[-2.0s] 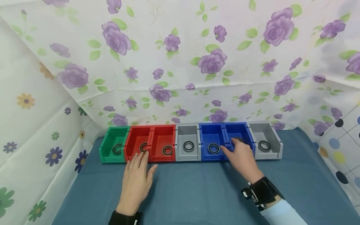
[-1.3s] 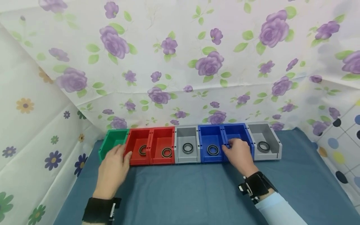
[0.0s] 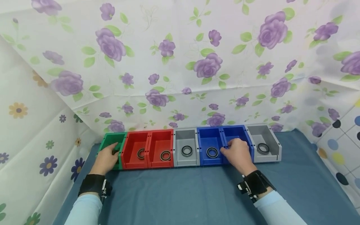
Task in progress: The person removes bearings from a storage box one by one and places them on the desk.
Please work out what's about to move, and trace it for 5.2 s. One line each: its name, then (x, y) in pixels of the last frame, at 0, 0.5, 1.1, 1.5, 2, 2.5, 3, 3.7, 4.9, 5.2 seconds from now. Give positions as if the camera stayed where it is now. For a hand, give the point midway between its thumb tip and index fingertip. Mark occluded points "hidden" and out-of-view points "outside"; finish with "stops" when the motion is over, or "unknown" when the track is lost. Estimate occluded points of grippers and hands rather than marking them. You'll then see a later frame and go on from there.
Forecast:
black and silver ring bearing: (114, 153) (116, 154) (116, 153) (116, 153) (112, 146) (116, 141) (128, 147) (138, 166) (138, 185) (137, 185)
left hand: (118, 145) (121, 149) (120, 151) (118, 151) (115, 142) (119, 136) (131, 144) (141, 163) (140, 184) (140, 185)

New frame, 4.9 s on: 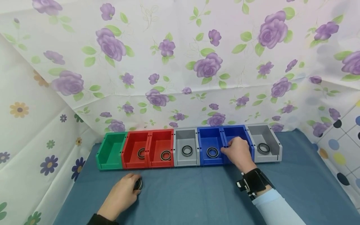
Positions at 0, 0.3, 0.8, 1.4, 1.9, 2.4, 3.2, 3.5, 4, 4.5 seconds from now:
left hand: (141, 183) (140, 184) (141, 184) (137, 156) (137, 145) (139, 145) (143, 149) (144, 150) (141, 154) (141, 149)

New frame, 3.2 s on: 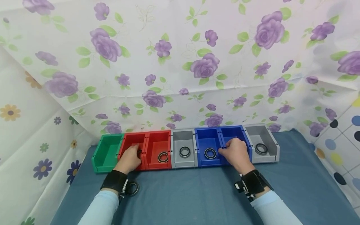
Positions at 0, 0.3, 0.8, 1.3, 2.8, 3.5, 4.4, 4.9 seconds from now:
black and silver ring bearing: (139, 154) (139, 154) (138, 154) (137, 152) (126, 151) (133, 163) (149, 184) (150, 185)
left hand: (140, 151) (141, 152) (138, 155) (138, 151) (131, 148) (138, 160) (152, 181) (152, 183)

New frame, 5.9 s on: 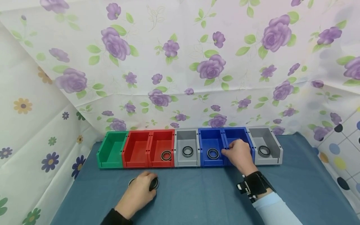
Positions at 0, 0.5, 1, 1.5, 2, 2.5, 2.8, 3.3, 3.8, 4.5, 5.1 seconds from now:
black and silver ring bearing: (167, 156) (167, 156) (167, 156) (167, 156) (167, 156) (167, 156) (167, 156) (167, 154) (167, 153) (164, 150) (157, 146)
left hand: (156, 182) (157, 163) (159, 146) (163, 141) (165, 143) (166, 144) (166, 145) (168, 154) (167, 155) (166, 149) (161, 142)

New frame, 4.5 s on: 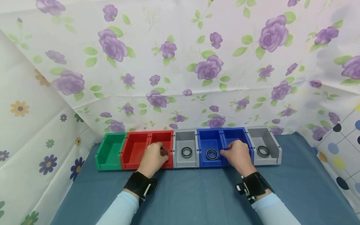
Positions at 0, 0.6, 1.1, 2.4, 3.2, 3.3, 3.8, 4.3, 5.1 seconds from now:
black and silver ring bearing: (163, 151) (156, 147) (156, 146) (168, 174) (170, 180) (170, 180) (170, 182) stops
left hand: (164, 150) (159, 143) (158, 143) (171, 171) (171, 178) (171, 178) (172, 180) (171, 181) (175, 155)

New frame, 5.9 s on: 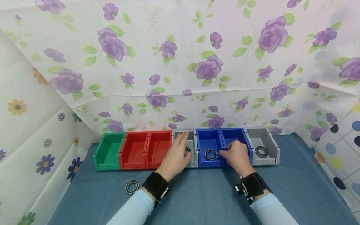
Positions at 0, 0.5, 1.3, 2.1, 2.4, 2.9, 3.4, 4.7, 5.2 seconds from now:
black and silver ring bearing: (186, 153) (186, 153) hidden hidden (190, 152) (180, 146) (178, 146) (187, 175) (189, 181)
left hand: (188, 142) (190, 144) (191, 150) (189, 153) (190, 151) (184, 143) (182, 142) (190, 172) (190, 180)

